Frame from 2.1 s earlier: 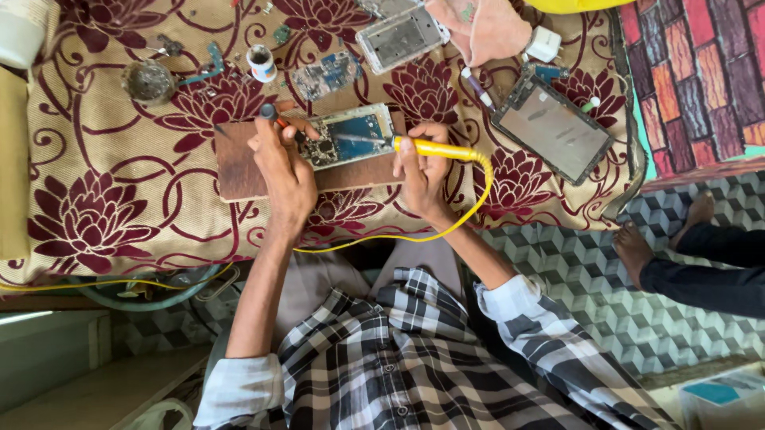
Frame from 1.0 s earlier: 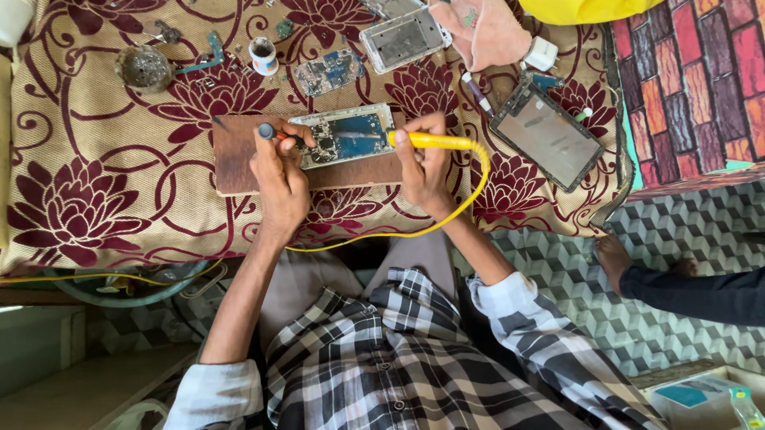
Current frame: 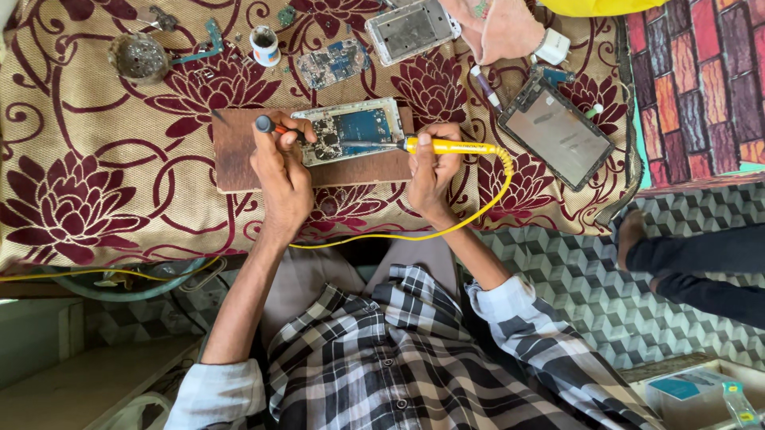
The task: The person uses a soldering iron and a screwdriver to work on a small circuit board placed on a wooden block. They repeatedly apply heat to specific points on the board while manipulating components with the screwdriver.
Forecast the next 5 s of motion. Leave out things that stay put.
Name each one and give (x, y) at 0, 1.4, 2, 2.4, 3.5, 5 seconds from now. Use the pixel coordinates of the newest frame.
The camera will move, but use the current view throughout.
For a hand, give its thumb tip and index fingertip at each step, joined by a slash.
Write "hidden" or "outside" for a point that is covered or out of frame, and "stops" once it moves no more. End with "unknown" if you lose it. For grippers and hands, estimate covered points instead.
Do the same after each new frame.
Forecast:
yellow soldering iron: (423, 146) (407, 87) (413, 114) (417, 134) (447, 143) (487, 135)
orange screwdriver with grey cap: (275, 128) (274, 123) (274, 125) (273, 126) (284, 116) (326, 81)
left hand: (281, 139)/(288, 121) (282, 133)/(289, 121) (282, 131)/(289, 121) (281, 130)/(287, 123) (290, 127)/(299, 114) (336, 83)/(344, 77)
right hand: (423, 140)/(425, 142) (386, 82)/(399, 103) (385, 114)/(397, 122) (392, 120)/(409, 143) (447, 131)/(445, 140) (499, 136)/(484, 125)

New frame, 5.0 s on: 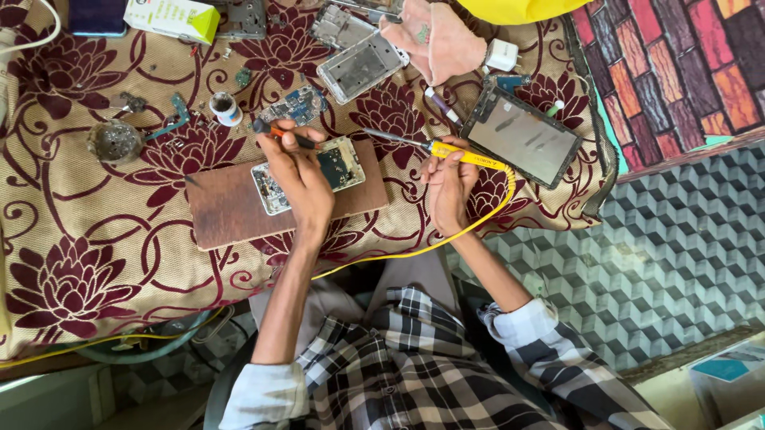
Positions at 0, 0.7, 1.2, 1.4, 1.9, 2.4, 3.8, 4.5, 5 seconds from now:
yellow soldering iron: (447, 150) (443, 162) (447, 158) (449, 164) (443, 166) (441, 168) (430, 167) stops
orange screwdriver with grey cap: (275, 131) (295, 152) (293, 153) (294, 154) (313, 163) (310, 168) stops
left hand: (284, 132)/(293, 124) (300, 157)/(308, 148) (301, 155)/(306, 147) (304, 155)/(306, 146) (314, 171)/(321, 156) (314, 172)/(319, 160) (314, 187)/(318, 172) stops
right hand: (458, 150)/(442, 142) (460, 151)/(442, 155) (470, 160)/(448, 153) (461, 159)/(447, 158) (451, 162)/(441, 163) (444, 157)/(443, 162) (432, 155)/(431, 167) stops

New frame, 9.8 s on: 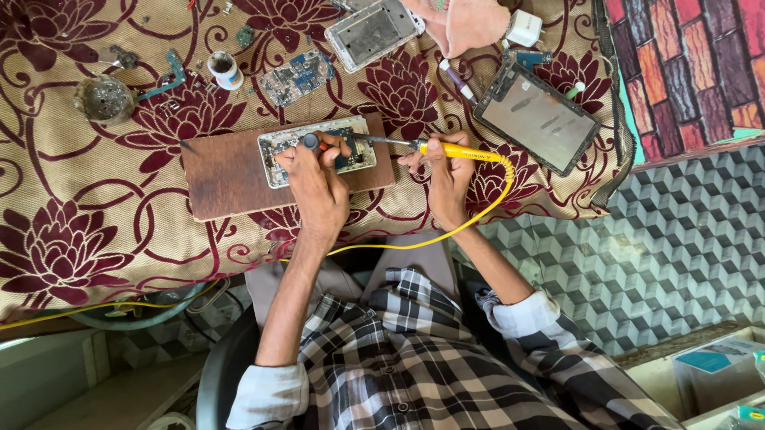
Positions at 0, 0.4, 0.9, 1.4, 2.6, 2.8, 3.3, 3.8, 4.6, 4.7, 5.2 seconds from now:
yellow soldering iron: (433, 147) (432, 150) (430, 162) (424, 177) (431, 158) (428, 164) (427, 166) (428, 162) (441, 151) (442, 150) (447, 133)
orange screwdriver with grey cap: (320, 143) (319, 144) (319, 147) (317, 145) (317, 143) (312, 152) (294, 149) (252, 147) (259, 168) (264, 168) (266, 169)
left hand: (323, 155)/(329, 151) (323, 155)/(328, 151) (325, 153)/(329, 149) (323, 147)/(326, 148) (323, 156)/(327, 153) (323, 163)/(327, 158) (303, 152)/(314, 147) (259, 146)/(271, 138) (267, 171)/(268, 157) (268, 171)/(268, 160) (272, 169)/(274, 161)
right hand: (434, 141)/(432, 146) (435, 143)/(433, 150) (427, 158)/(430, 158) (416, 177)/(426, 170) (422, 159)/(430, 155) (417, 163)/(424, 158) (418, 165)/(423, 163) (419, 159)/(424, 157) (440, 147)/(435, 138) (440, 143)/(432, 138) (452, 134)/(437, 131)

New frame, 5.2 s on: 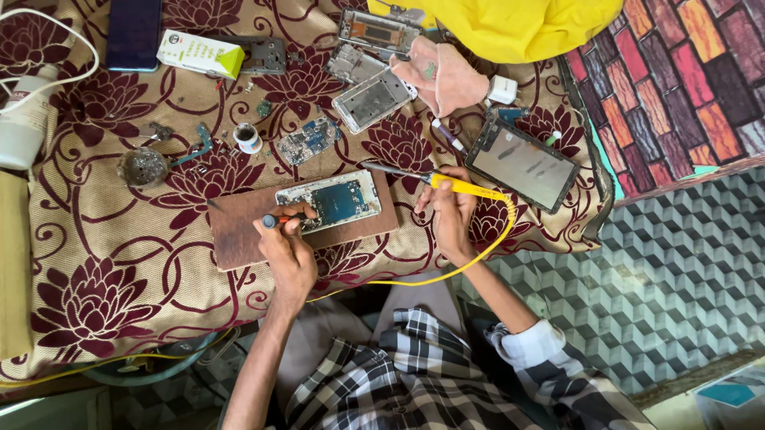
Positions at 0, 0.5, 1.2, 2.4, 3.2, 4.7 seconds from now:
yellow soldering iron: (442, 182) (428, 190) (414, 205) (394, 190) (388, 189) (379, 167)
orange screwdriver with grey cap: (281, 220) (252, 226) (272, 214) (274, 216) (277, 218) (283, 216)
left hand: (286, 219)/(288, 213) (262, 218)/(273, 211) (280, 215)/(267, 203) (275, 220)/(277, 207) (278, 217)/(283, 207) (284, 217)/(289, 208)
right hand: (446, 182)/(433, 180) (429, 187)/(423, 184) (414, 198)/(407, 201) (371, 186)/(386, 205) (363, 189)/(374, 196) (360, 164)/(378, 175)

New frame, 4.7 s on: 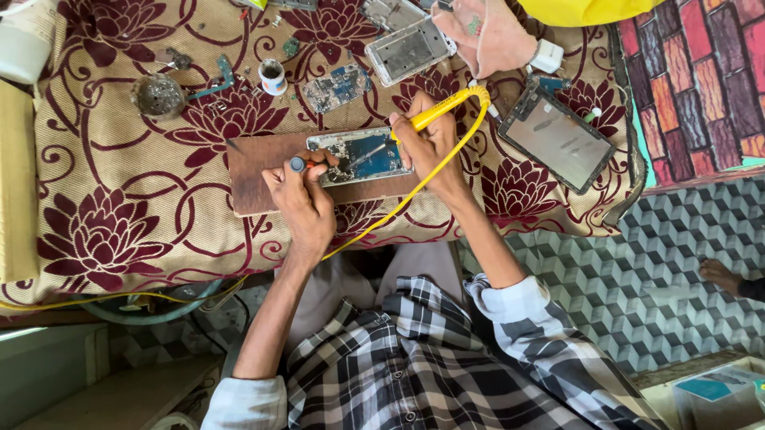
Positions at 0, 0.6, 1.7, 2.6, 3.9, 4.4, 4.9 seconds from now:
yellow soldering iron: (414, 124) (431, 191) (407, 210) (400, 183) (420, 184) (416, 180) (416, 164)
right hand: (394, 118)/(411, 133) (433, 178)/(437, 190) (386, 191)/(403, 206) (371, 171)/(386, 174) (420, 169)/(409, 178) (390, 157)/(399, 182) (393, 149)/(400, 171)

